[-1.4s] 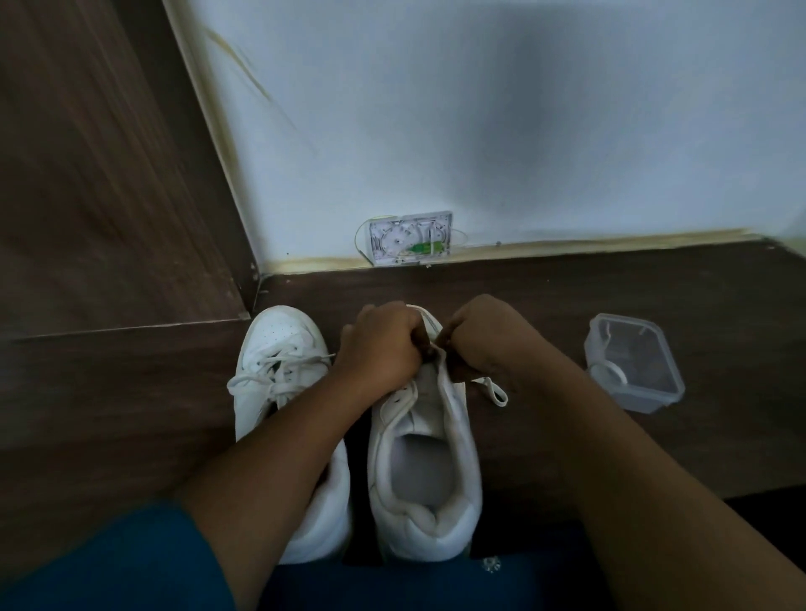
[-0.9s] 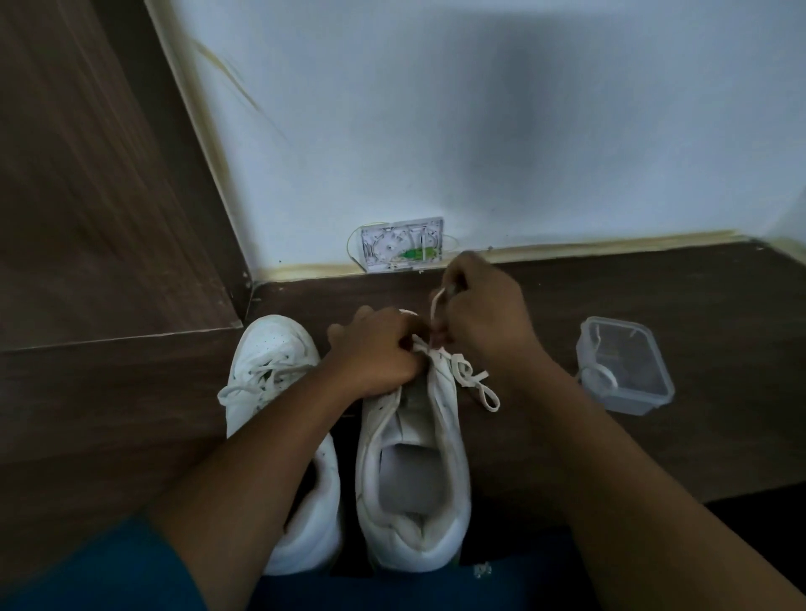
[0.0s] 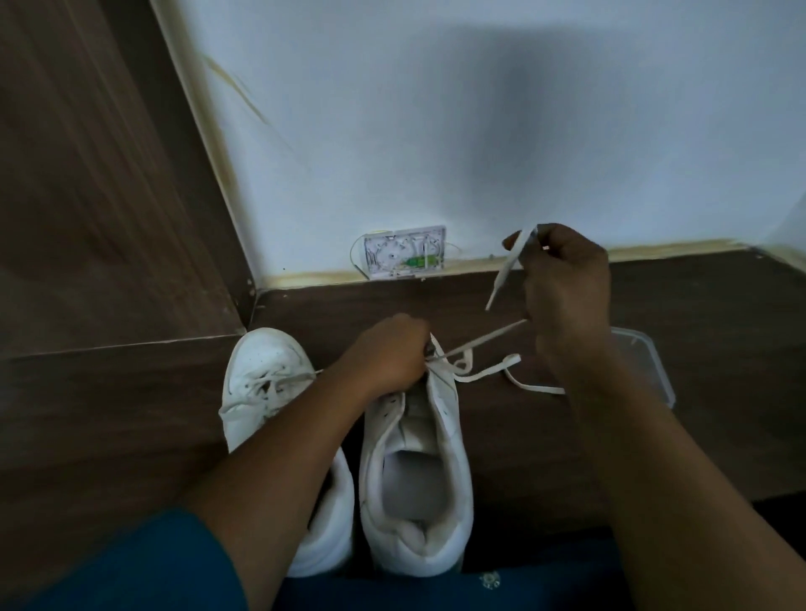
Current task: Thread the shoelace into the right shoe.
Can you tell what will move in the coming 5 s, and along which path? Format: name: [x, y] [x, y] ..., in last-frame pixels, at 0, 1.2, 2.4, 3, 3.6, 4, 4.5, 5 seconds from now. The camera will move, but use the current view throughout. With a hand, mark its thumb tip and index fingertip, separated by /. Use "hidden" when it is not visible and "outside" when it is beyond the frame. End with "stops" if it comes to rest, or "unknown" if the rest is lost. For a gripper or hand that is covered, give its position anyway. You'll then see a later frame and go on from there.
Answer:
white shoelace: [491, 336] [446, 298] [475, 384] [476, 387] [507, 363] [508, 361] [504, 361] [466, 372]
left hand: [414, 351]/[416, 351] [411, 339]/[426, 336] [388, 308]/[397, 311] [398, 325]/[398, 328] [381, 360]/[383, 361] [383, 356]/[392, 357] [379, 361]/[394, 356] [361, 274]/[364, 268]
right hand: [526, 242]/[504, 244] [466, 218]/[444, 221] [372, 322]/[366, 288] [415, 335]/[407, 338] [412, 352]/[412, 344] [411, 349]/[414, 351] [407, 353]/[403, 355] [476, 333]/[458, 321]

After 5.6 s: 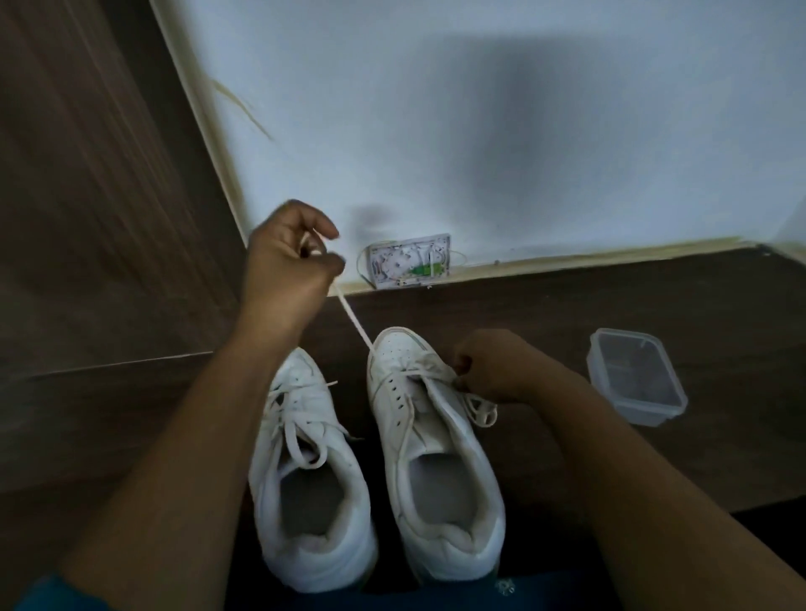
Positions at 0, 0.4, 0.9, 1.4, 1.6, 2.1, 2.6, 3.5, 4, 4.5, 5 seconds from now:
white shoelace: [409, 369] [442, 362] [417, 361] [400, 362] [405, 362] [405, 366] [363, 353] [430, 306] [583, 34] hidden hidden
white sneaker, partly laced: [437, 456] [437, 456] [437, 456] [437, 456] [437, 456] [437, 456] [429, 452] [449, 479] stops
left hand: [344, 265]/[341, 241] [385, 369]/[387, 364] [393, 362]/[399, 348] [379, 378]/[382, 356] [367, 327]/[342, 350] [394, 369]/[382, 366] [348, 342]/[352, 351] [409, 243]/[408, 245] unknown
right hand: [454, 378]/[460, 375] [436, 296]/[448, 321] [436, 364]/[428, 337] [427, 375]/[429, 362] [443, 349]/[446, 356] [413, 365]/[405, 347] [419, 359]/[410, 353] [429, 261]/[415, 256] unknown

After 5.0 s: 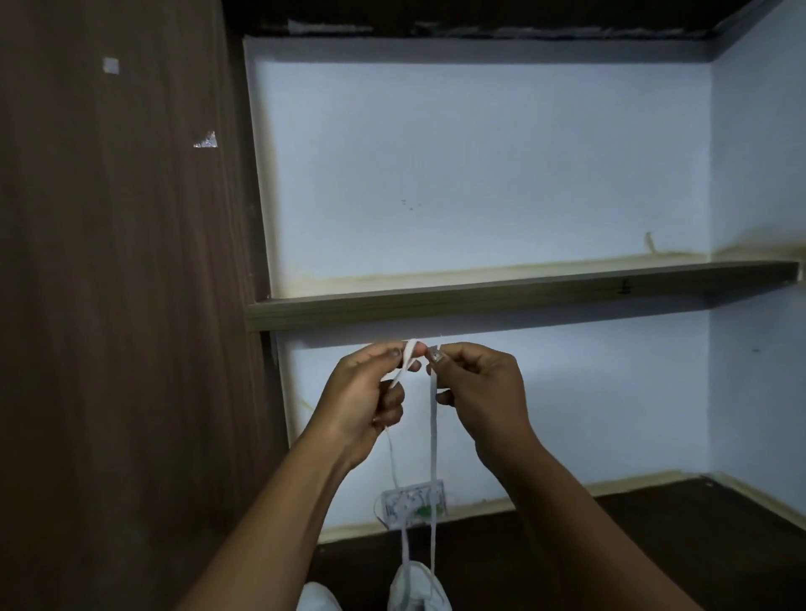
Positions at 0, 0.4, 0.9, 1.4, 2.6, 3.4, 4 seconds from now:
white shoelace: [433, 441] [429, 468] [413, 468] [433, 503] [448, 522] [440, 548] [421, 563]
left hand: [398, 353]/[429, 350] [411, 400]/[421, 388] [407, 400]/[411, 411] [422, 441]/[436, 468] [408, 548]/[402, 570] [426, 560]/[429, 572] [415, 552]/[423, 562]
right hand: [432, 349]/[420, 358] [417, 388]/[404, 395] [414, 387]/[401, 383] [418, 410]/[406, 420] [501, 481]/[500, 487] [424, 533]/[435, 532] [434, 573]/[433, 574]

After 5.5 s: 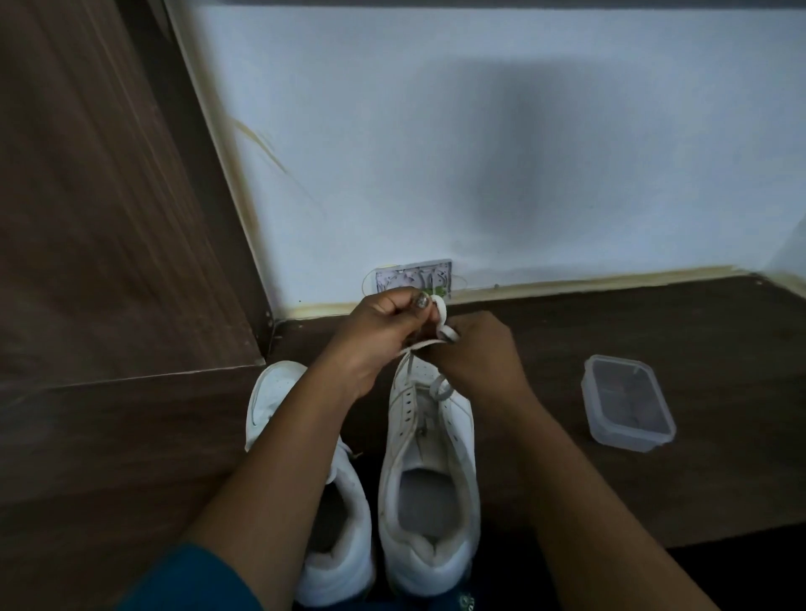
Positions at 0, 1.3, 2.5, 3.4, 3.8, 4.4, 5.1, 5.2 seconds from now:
white shoelace: [438, 330] [472, 329] [439, 341] [467, 432] [439, 431] [421, 410] [435, 380] [420, 388]
left hand: [426, 302]/[444, 322] [436, 298]/[451, 311] [425, 292]/[438, 307] [455, 328]/[456, 366] [425, 353]/[437, 362] [422, 337]/[434, 343] [409, 338]/[405, 311] [447, 320]/[435, 307]
right hand: [412, 342]/[426, 361] [460, 262]/[450, 287] [410, 382]/[417, 393] [468, 345]/[466, 336] [434, 323]/[422, 325] [445, 312]/[445, 303] [441, 328]/[452, 354] [427, 352]/[435, 369]

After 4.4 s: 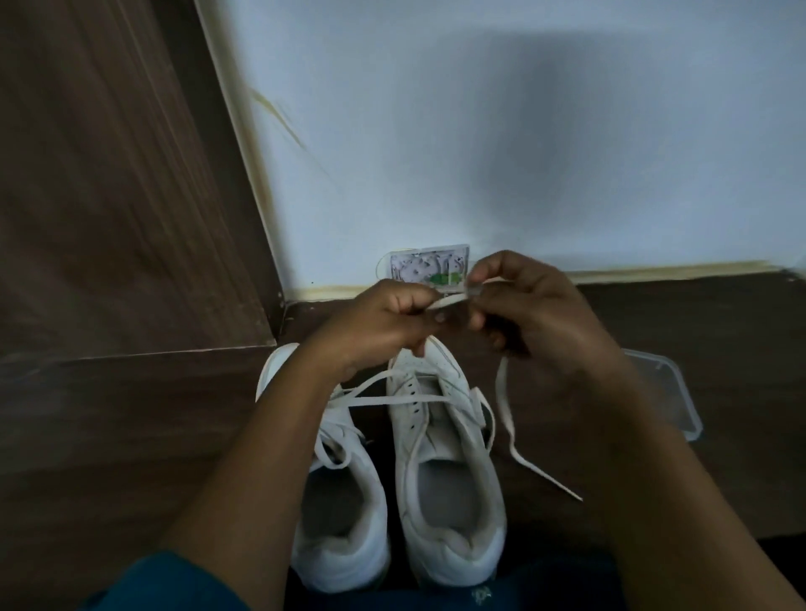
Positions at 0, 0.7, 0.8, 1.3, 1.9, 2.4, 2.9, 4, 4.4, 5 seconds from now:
white shoelace: [441, 397] [453, 367] [439, 375] [447, 383] [435, 389] [423, 394] [414, 393] [417, 372] [404, 361] [390, 372]
left hand: [442, 323]/[456, 329] [428, 323]/[424, 295] [470, 305]/[457, 291] [429, 354]/[441, 370] [407, 367]/[407, 379] [423, 386]/[405, 390] [397, 385]/[399, 382] [412, 320]/[418, 345] [372, 270]/[384, 274] [358, 295]/[344, 325]
right hand: [469, 296]/[471, 286] [461, 314]/[473, 341] [446, 338]/[454, 356] [440, 348]/[423, 321] [435, 365]/[431, 371] [431, 377]/[419, 375] [418, 386]/[411, 383] [427, 275]/[429, 296] [404, 300]/[395, 307] [423, 386]/[428, 385]

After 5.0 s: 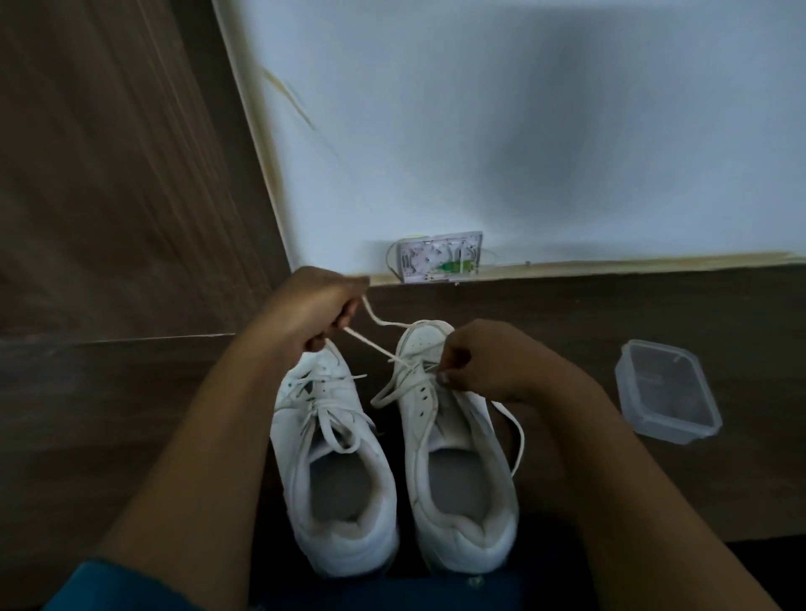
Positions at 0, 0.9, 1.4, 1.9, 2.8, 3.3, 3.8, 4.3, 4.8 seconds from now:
white shoelace: [401, 360] [421, 347] [415, 295] [419, 334] [435, 382] [450, 373] [462, 353] [467, 326] [469, 332]
left hand: [369, 281]/[354, 311] [415, 334]/[416, 347] [376, 268]/[355, 299] [426, 343]/[421, 345] [441, 361]/[440, 363] [446, 366]/[449, 366] [465, 361]/[472, 355] [445, 346]/[467, 336] [415, 312]/[437, 300]
right hand: [433, 375]/[439, 374] [438, 305]/[421, 308] [475, 291]/[469, 289] [454, 318]/[451, 313] [472, 371]/[471, 377] [472, 377]/[466, 374] [474, 336]/[462, 333] [495, 242]/[483, 245] [502, 270]/[489, 279]

